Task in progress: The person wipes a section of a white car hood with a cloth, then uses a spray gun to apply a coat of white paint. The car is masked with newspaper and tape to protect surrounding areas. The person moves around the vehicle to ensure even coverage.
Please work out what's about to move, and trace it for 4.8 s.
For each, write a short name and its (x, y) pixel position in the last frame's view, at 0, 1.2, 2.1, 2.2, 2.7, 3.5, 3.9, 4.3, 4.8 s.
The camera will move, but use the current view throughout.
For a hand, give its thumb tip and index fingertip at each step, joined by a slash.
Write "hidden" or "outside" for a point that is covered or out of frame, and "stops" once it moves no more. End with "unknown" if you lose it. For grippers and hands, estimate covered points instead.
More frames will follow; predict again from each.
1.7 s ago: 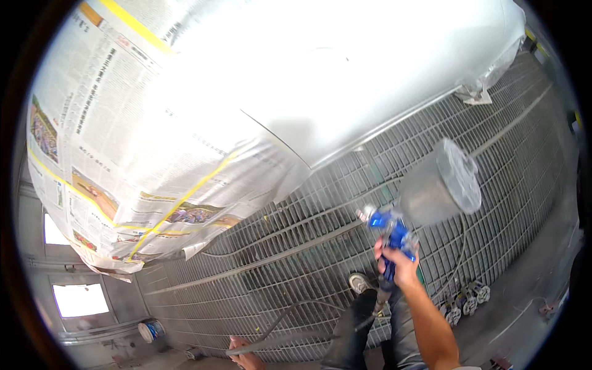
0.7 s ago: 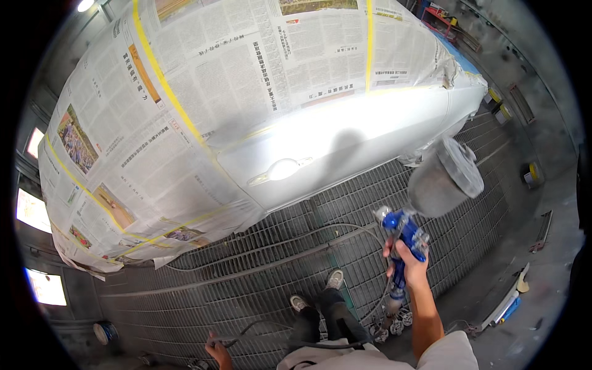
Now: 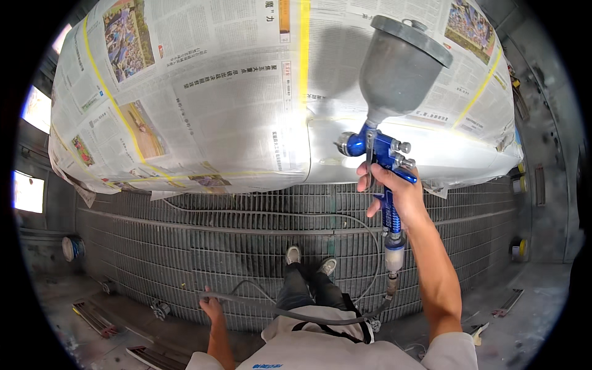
blue spray gun with grey cup: (379, 143) (360, 210) (453, 252) (454, 252) (485, 245) (422, 194) (471, 256) (495, 274) (396, 157)
grey air hose: (291, 314) (363, 309) (401, 319) (400, 319) (375, 320) (314, 311) (318, 291) (332, 278) (313, 299)
left hand: (205, 289)/(212, 299) (338, 283)/(330, 277) (447, 282)/(435, 281) (448, 283)/(436, 281) (377, 314)/(380, 297) (251, 310)/(241, 307) (255, 279)/(244, 286) (268, 270)/(256, 275) (244, 300)/(241, 301)
right hand: (375, 165)/(368, 167) (362, 249)/(375, 202) (432, 267)/(461, 247) (433, 267)/(462, 248) (475, 257)/(473, 244) (412, 221)/(405, 204) (459, 271)/(453, 257) (486, 283)/(477, 277) (396, 177)/(388, 185)

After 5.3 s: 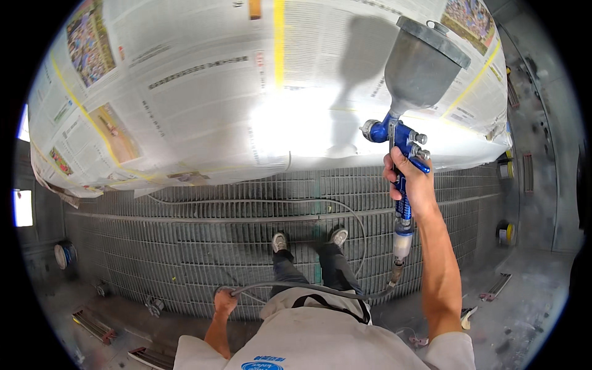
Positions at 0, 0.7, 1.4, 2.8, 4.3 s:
blue spray gun with grey cup: (398, 131) (468, 142) (498, 154) (463, 175) (417, 185)
grey air hose: (305, 286) (352, 283) (392, 273) (337, 277) (297, 282)
left hand: (237, 293)/(234, 294) (289, 288)/(282, 291) (337, 275)/(326, 283) (274, 290)/(268, 301) (240, 309)/(237, 317)
right hand: (393, 147)/(391, 163) (466, 152)/(464, 164) (496, 160)/(494, 167) (456, 187)/(453, 192) (403, 197)/(404, 203)

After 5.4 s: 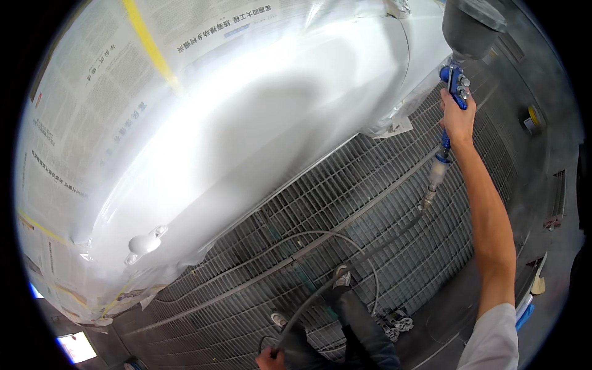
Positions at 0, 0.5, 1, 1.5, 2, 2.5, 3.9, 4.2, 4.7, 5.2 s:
blue spray gun with grey cup: (456, 78) (354, 172) (181, 281) (173, 295) (269, 244) (384, 165) (288, 229) (226, 268) (238, 258) (339, 185)
grey air hose: (340, 275) (307, 321) (256, 340) (254, 346) (273, 311) (310, 272) (278, 295) (261, 315) (269, 309) (301, 278)
left hand: (279, 349)/(274, 348) (242, 359)/(244, 366) (210, 369)/outside (206, 365)/outside (219, 334)/(224, 342) (252, 304)/(252, 314) (231, 328)/(237, 335) (224, 347)/(232, 351) (227, 343)/(235, 347) (250, 307)/(252, 314)
right hand: (441, 89)/(440, 98) (342, 198)/(351, 206) (186, 305)/(191, 278) (181, 314)/(179, 295) (269, 256)/(276, 256) (371, 174)/(373, 176) (285, 239)/(292, 238) (232, 274)/(236, 272) (242, 266)/(249, 264) (332, 195)/(335, 196)

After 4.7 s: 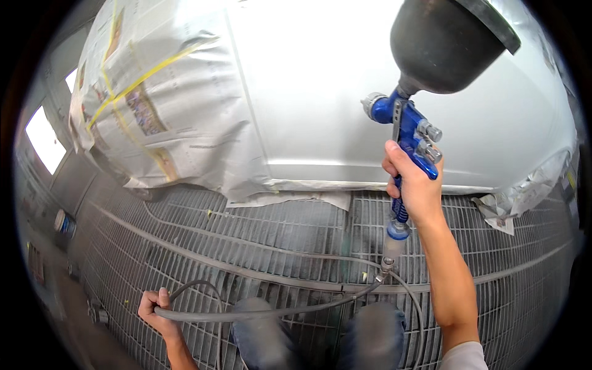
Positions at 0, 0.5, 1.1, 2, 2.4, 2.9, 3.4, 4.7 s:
blue spray gun with grey cup: (404, 112) (521, 152) (557, 177) (388, 152) (337, 154) (479, 173) (545, 190) (356, 182)
grey air hose: (278, 313) (366, 303) (382, 264) (265, 331) (259, 348) (316, 320) (371, 293) (278, 365)
left hand: (159, 288)/(161, 307) (258, 280)/(251, 294) (263, 292)/(254, 297) (158, 303)/(165, 319) (157, 310)/(165, 326) (211, 290)/(210, 305) (288, 298)/(279, 310) (187, 316)/(189, 331)
right hand: (388, 140)/(394, 156) (509, 166)/(508, 173) (547, 181)/(546, 186) (373, 179)/(374, 190) (325, 179)/(331, 190) (467, 194)/(464, 196) (536, 192)/(534, 196) (345, 199)/(347, 209)

